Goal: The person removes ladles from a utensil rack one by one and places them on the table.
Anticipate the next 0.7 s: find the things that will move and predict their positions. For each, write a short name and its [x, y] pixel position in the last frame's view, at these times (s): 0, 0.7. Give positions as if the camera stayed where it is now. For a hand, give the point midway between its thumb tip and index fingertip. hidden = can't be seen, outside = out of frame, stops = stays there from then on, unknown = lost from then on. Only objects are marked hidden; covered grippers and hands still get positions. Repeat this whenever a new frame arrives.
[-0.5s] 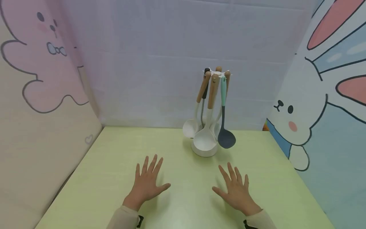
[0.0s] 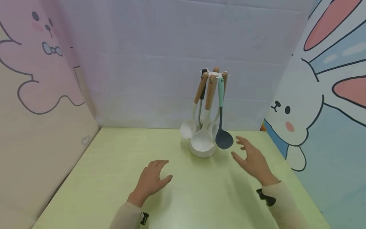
left hand: [169, 168] [186, 143]
right hand: [233, 144] [217, 72]

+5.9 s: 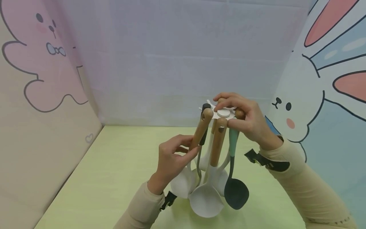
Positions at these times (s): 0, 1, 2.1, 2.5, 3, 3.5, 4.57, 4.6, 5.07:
white ladle with wooden handle: [191, 153] [160, 146] [131, 146] [121, 151] [105, 161] [97, 170] [95, 174] [96, 174] [99, 175]
white ladle with wooden handle: [212, 170] [212, 170] [212, 170] [212, 170] [212, 170] [210, 170] [201, 167] [201, 166] [199, 164]
dark ladle with mint handle: [232, 165] [232, 165] [232, 165] [232, 165] [232, 165] [232, 169] [227, 174] stops
left hand: [197, 145] [165, 133] [138, 129] [128, 133] [113, 144] [104, 153] [101, 161] [102, 162] [106, 163]

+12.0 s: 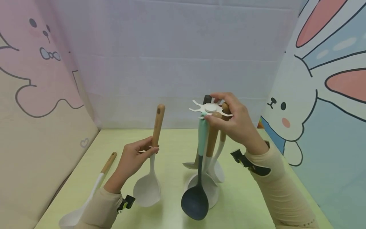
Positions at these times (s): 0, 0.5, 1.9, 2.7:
white ladle with wooden handle: [153, 157] [138, 169] [120, 188] [118, 189]
left hand: [157, 145] [144, 152] [127, 173] [124, 178]

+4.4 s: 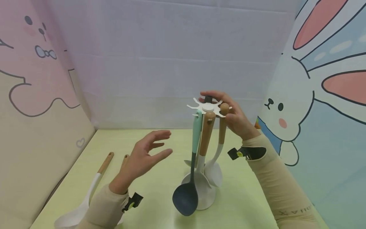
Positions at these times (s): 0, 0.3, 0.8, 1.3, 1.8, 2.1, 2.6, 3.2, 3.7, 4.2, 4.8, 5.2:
dark ladle with mint handle: [193, 163] [193, 163] [193, 162] [193, 162] [190, 159] [186, 158] [175, 156] [161, 157] [156, 164] [154, 172] [150, 181] [148, 184]
left hand: [169, 141] [189, 140] [199, 136] [199, 135] [197, 133] [194, 133] [181, 132] [162, 130] [158, 133] [157, 140] [155, 150] [153, 154]

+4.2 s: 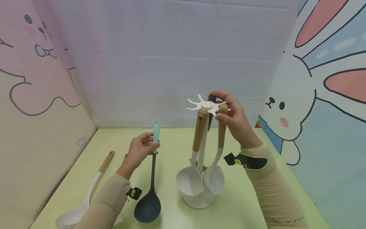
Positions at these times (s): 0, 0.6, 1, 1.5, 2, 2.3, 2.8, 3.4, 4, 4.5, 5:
dark ladle with mint handle: [153, 171] [149, 180] [148, 183] [148, 184] [147, 186] [146, 187] [146, 189] [146, 189] [146, 190] stops
left hand: [157, 139] [155, 149] [153, 153] [153, 156] [151, 159] [150, 161] [149, 165] [150, 167] [149, 169] [148, 158] [174, 130]

